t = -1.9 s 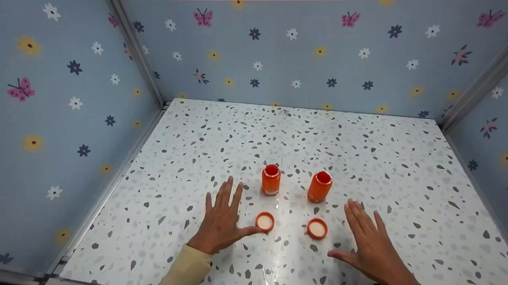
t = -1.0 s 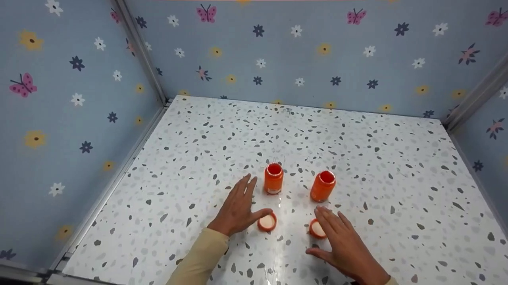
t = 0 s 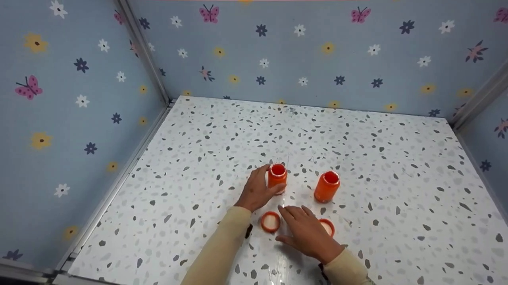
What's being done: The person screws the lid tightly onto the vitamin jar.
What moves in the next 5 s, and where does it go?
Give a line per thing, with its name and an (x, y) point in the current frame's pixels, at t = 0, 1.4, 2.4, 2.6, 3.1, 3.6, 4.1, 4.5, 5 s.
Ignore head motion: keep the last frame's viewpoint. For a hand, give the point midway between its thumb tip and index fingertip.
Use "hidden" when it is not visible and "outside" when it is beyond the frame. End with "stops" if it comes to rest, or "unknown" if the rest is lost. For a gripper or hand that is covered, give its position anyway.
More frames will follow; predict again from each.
orange vitamin jar: (277, 179) (277, 180) (276, 192) (275, 193) stops
orange jar lid: (271, 222) (276, 215) (291, 194) (289, 194) stops
left hand: (270, 171) (274, 173) (275, 188) (276, 190) (278, 192) stops
right hand: (271, 219) (268, 211) (284, 190) (282, 190) (279, 191) stops

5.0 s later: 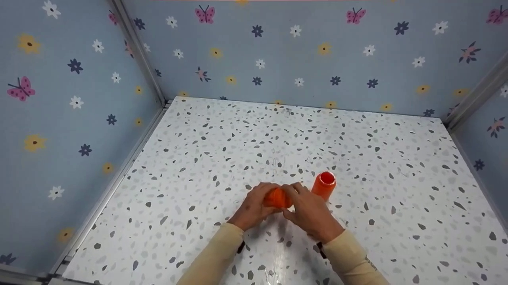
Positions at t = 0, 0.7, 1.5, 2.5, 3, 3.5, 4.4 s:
orange vitamin jar: (271, 198) (272, 199) (272, 198) (273, 198) (269, 193) (264, 189) (261, 185)
orange jar lid: (283, 198) (284, 199) (287, 198) (286, 196) (277, 188) (263, 178) (261, 174)
left hand: (276, 194) (276, 195) (275, 195) (277, 193) (270, 188) (259, 179) (254, 194)
right hand: (276, 195) (277, 196) (277, 197) (275, 193) (273, 188) (261, 177) (265, 181)

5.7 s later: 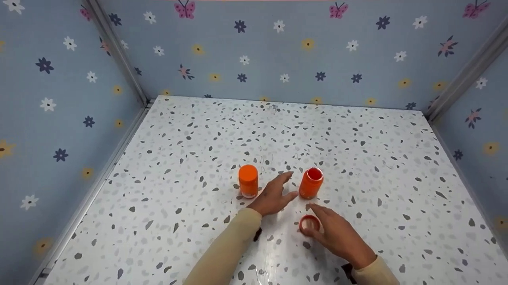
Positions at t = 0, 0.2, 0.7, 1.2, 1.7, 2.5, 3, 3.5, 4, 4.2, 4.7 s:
orange vitamin jar: (310, 184) (310, 184) (312, 181) (309, 185) (307, 191) (304, 202) stops
orange jar lid: (309, 225) (309, 225) (308, 226) (308, 227) (316, 221) (325, 208) (317, 205) stops
left hand: (290, 178) (297, 175) (308, 176) (307, 181) (305, 188) (304, 202) stops
right hand: (299, 214) (301, 217) (302, 223) (299, 225) (306, 216) (316, 203) (309, 202) (306, 198) (305, 198) (304, 202) (308, 202)

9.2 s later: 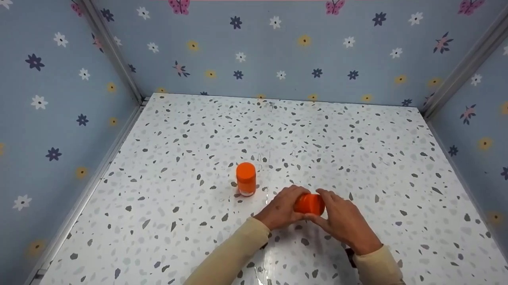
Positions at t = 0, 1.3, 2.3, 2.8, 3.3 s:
orange vitamin jar: (302, 203) (302, 203) (299, 201) (304, 191) (308, 187)
orange jar lid: (317, 204) (315, 204) (312, 199) (310, 186) (314, 179)
left hand: (304, 201) (305, 200) (303, 196) (303, 185) (307, 178)
right hand: (303, 201) (303, 201) (302, 197) (305, 184) (310, 177)

